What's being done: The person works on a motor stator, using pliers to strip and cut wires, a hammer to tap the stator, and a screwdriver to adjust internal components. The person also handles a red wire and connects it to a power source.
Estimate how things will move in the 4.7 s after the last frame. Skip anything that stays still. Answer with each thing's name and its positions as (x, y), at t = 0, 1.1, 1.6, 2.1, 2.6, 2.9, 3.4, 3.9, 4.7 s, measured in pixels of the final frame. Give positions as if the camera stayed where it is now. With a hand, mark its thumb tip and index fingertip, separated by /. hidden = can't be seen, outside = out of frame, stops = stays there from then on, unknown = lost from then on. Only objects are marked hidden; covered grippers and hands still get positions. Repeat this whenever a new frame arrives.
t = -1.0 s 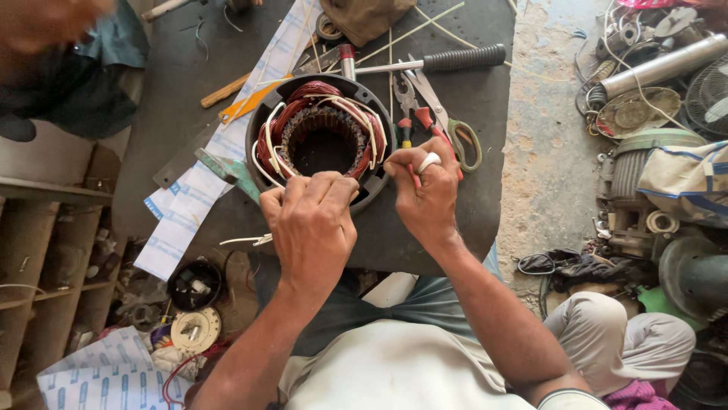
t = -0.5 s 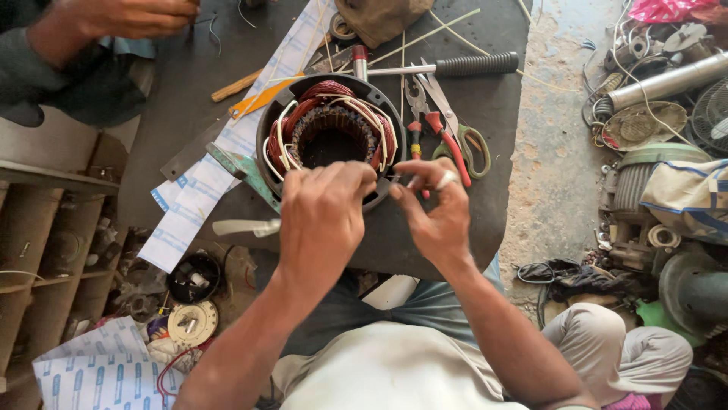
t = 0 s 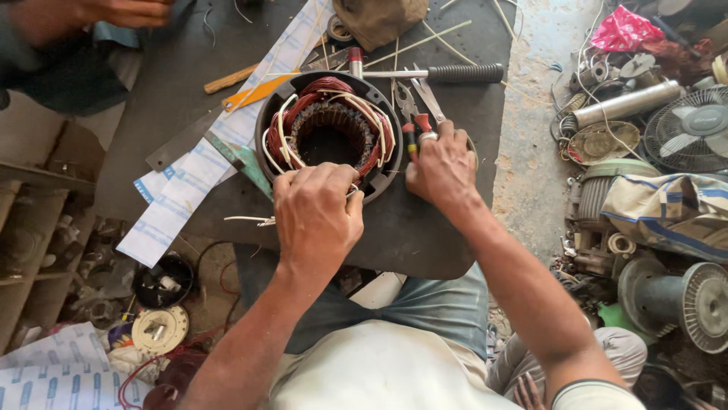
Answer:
red-handled pliers: (415, 123) (441, 205) (434, 222) (486, 237) (465, 197) (460, 206) (452, 219) (448, 197) (473, 168)
left hand: (361, 190)/(352, 177) (368, 192)/(363, 175) (359, 183)/(360, 188) (359, 188)/(364, 182) (384, 179)/(386, 178) (377, 175)/(381, 182) (371, 176)/(382, 181) (372, 170)/(380, 175) (376, 153)/(381, 149)
right hand: (419, 165)/(428, 144) (493, 250)/(474, 222) (477, 264)/(453, 241) (510, 282)/(503, 251) (504, 241)/(489, 218) (504, 248)/(484, 222) (479, 261)/(469, 236) (477, 241)/(469, 216) (457, 202)/(472, 171)

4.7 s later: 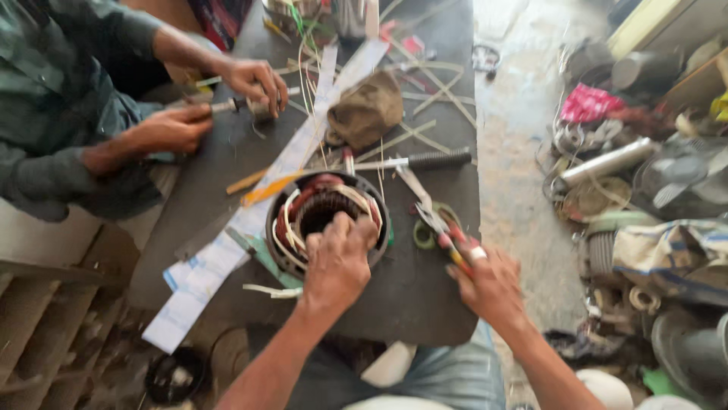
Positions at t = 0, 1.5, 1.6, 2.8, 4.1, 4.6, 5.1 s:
red-handled pliers: (453, 241) (419, 238) (419, 238) (419, 238) (376, 302) stops
left hand: (368, 236)/(372, 232) (362, 262)/(363, 259) (357, 258)/(359, 258) (360, 262)/(363, 255) (372, 250)/(373, 247) stops
right hand: (451, 272)/(459, 243) (388, 219)/(385, 215) (382, 230)/(384, 228) (372, 265)/(374, 261) (407, 357)/(390, 329) (409, 334)/(402, 317) (403, 329)/(398, 317)

